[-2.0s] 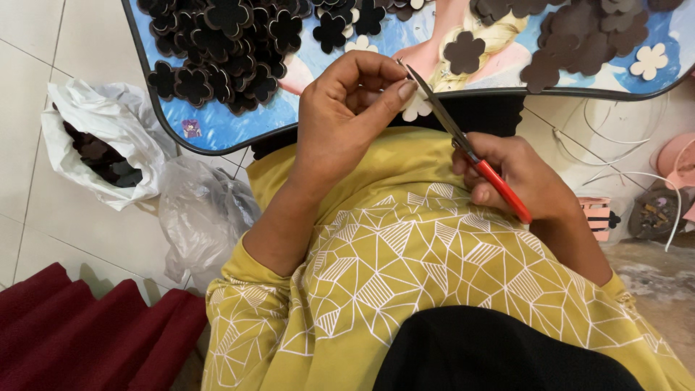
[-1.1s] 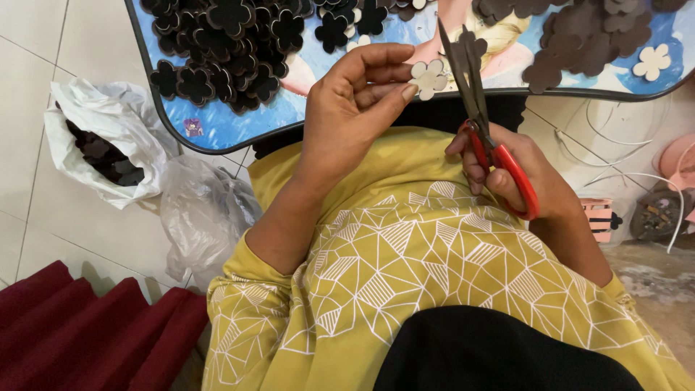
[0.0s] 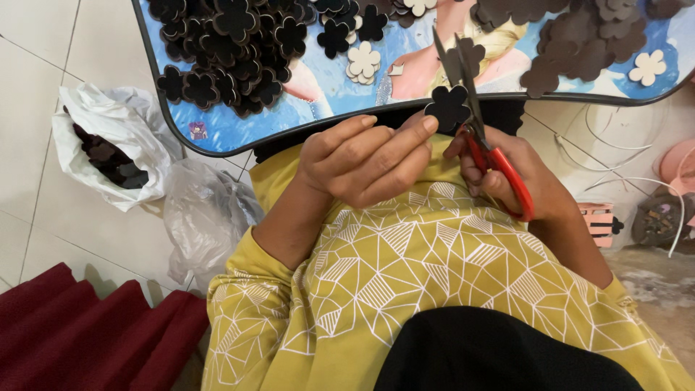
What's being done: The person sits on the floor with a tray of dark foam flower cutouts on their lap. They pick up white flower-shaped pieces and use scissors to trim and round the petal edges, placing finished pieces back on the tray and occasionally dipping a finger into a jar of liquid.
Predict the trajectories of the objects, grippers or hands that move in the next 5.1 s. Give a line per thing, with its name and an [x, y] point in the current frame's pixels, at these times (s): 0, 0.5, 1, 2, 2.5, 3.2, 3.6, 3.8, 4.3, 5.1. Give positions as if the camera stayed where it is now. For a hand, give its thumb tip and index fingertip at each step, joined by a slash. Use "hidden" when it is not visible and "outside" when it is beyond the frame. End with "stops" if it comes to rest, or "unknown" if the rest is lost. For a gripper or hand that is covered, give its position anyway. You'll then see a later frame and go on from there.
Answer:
red-handled scissors: [479, 133] [633, 112] outside [663, 114] [577, 138] [497, 134] [484, 132] stops
white-and-black flower cutout: [447, 109] [439, 81] [464, 81] [492, 44] stops
white-and-black flower cutout: [648, 67] [648, 67] [648, 67] [618, 95] [528, 116] [454, 91] [467, 97] [466, 99] [466, 99] [458, 96]
left hand: [420, 127]/[415, 144] [420, 98]/[412, 93] [442, 88]/[442, 62] [477, 112]/[483, 89] [495, 137]/[503, 114] [438, 95]/[441, 71] [447, 107]/[445, 89] [446, 107]/[444, 90] [448, 107]/[445, 89] [443, 104]/[445, 73]
right hand: [487, 178]/[452, 154] [572, 139]/[579, 115] [653, 102]/outside [601, 114]/[661, 98] [516, 133]/[564, 116] [499, 187]/[467, 121] [486, 181]/[447, 138] [488, 181]/[449, 139] [486, 178]/[448, 140] [488, 179]/[459, 159]

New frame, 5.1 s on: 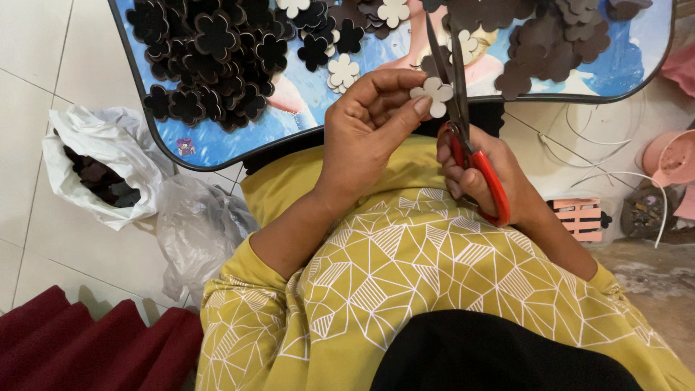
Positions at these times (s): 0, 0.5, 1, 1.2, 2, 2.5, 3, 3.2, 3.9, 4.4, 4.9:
red-handled scissors: [462, 128] [461, 133] [455, 137] [456, 136] [457, 135] [457, 137] [457, 137] [456, 138] [454, 143] [454, 142] [462, 139]
left hand: [420, 105]/[420, 77] [413, 98]/[412, 69] [405, 94]/[397, 68] [408, 94]/[399, 68] [413, 96]/[406, 76] [416, 101]/[408, 80] [414, 100]/[403, 75] [413, 98]/[400, 71] [407, 94]/[378, 57] [409, 94]/[387, 61] [424, 107]/[406, 69]
right hand: [467, 174]/[441, 158] [465, 177]/[448, 165] [457, 181]/[447, 171] [466, 183]/[435, 164] [466, 182]/[430, 154] [464, 184]/[433, 158] [463, 183]/[442, 164] [462, 185]/[445, 168] [454, 187]/[449, 173] [455, 187]/[447, 171] [473, 186]/[436, 160]

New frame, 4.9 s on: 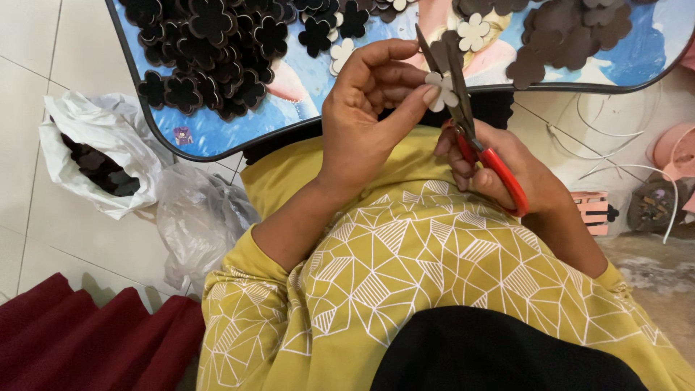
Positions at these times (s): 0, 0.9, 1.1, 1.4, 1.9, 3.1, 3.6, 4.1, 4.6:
red-handled scissors: [468, 129] [470, 123] [470, 123] [470, 123] [471, 123] [471, 123] [567, 81] [667, 49] [530, 79]
white-and-black flower cutout: [441, 91] [458, 94] [458, 94] [457, 96] [456, 95] [443, 95] [438, 70] [436, 69] [447, 65]
left hand: [429, 95]/[410, 55] [449, 108]/[443, 83] [449, 108]/[442, 82] [450, 109]/[442, 84] [449, 109]/[442, 76] [435, 102]/[436, 77] [424, 90]/[420, 54] [422, 87]/[417, 45] [438, 61]/[446, 39]
right hand: [479, 179]/[441, 151] [485, 170]/[444, 149] [488, 174]/[442, 149] [481, 171]/[443, 148] [476, 169]/[449, 149] [475, 170]/[462, 152] [537, 115]/[539, 112] [618, 89]/[654, 85] [527, 119]/[505, 96]

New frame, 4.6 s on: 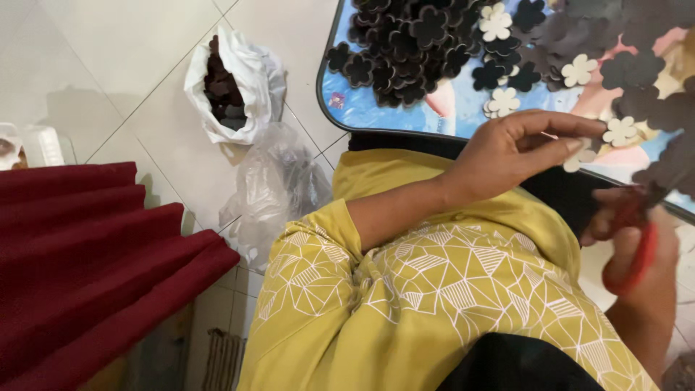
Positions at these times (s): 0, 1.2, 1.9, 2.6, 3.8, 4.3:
red-handled scissors: [646, 201] [573, 210] [572, 211] [570, 214] [635, 211] [613, 211]
white-and-black flower cutout: [578, 155] [558, 183] [559, 184] [555, 185] [556, 133] [566, 129]
left hand: [572, 149]/[588, 134] [556, 180]/[561, 150] [557, 178]/[561, 149] [555, 178]/[558, 153] [533, 144]/[543, 109] [540, 141]/[541, 79]
right hand: [632, 233]/[608, 206] [563, 251]/[541, 228] [560, 250]/[544, 231] [559, 252]/[547, 238] [605, 229]/[596, 226] [586, 232]/[580, 226]

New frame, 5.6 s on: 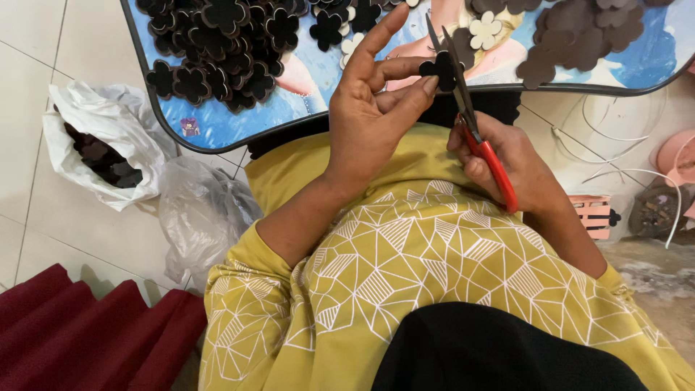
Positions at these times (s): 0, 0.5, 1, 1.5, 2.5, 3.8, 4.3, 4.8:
red-handled scissors: [469, 119] [469, 122] [528, 117] [677, 43] outside stops
white-and-black flower cutout: [441, 71] [440, 73] [423, 56] [414, 45] [421, 64] [406, 63] [427, 34] [451, 21]
left hand: [430, 89]/[394, 19] [431, 89]/[395, 21] [409, 71]/[380, 5] [381, 47]/[375, 3] [399, 61]/[399, 24] [396, 76]/[386, 28] [409, 40]/outside [424, 26]/outside
right hand: [463, 165]/[456, 146] [464, 168]/[462, 152] [519, 157]/[504, 130] [641, 61]/[655, 59] [643, 55]/outside [530, 6]/outside [556, 40]/outside [482, 45]/[452, 3]

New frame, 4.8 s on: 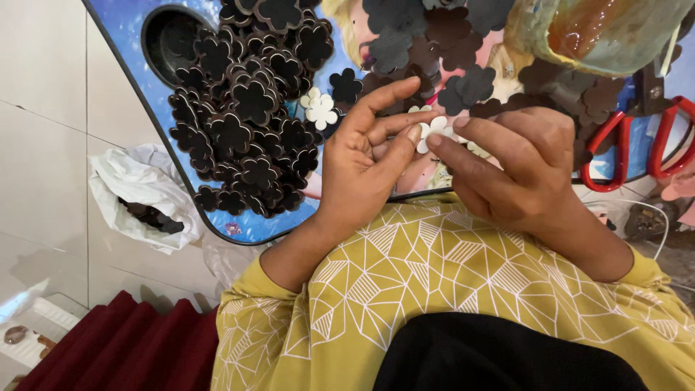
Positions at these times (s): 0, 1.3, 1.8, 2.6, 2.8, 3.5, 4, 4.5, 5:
white-and-black flower cutout: [435, 135] [512, 113] [513, 130] [448, 138] [450, 130] [444, 122] [441, 121] [436, 122] [434, 121]
dark brown flower cutout: hidden hidden [447, 50] [440, 131] [442, 128] [442, 124] [440, 122] [436, 123] [434, 122]
left hand: [414, 133]/[412, 84] [428, 77]/[434, 47] [441, 62]/[435, 53] [420, 135]/[436, 100] [418, 133]/[432, 98] [417, 133]/[428, 86] [423, 133]/[427, 91] [421, 134]/[423, 90] [417, 132]/[418, 90]
right hand: [461, 154]/[433, 138] [528, 120]/[566, 111] [536, 135]/[581, 119] [473, 131]/[492, 105] [477, 123]/[499, 100] [471, 120]/[499, 101] [468, 118]/[493, 99] [461, 118]/[487, 97] [468, 124]/[488, 97]

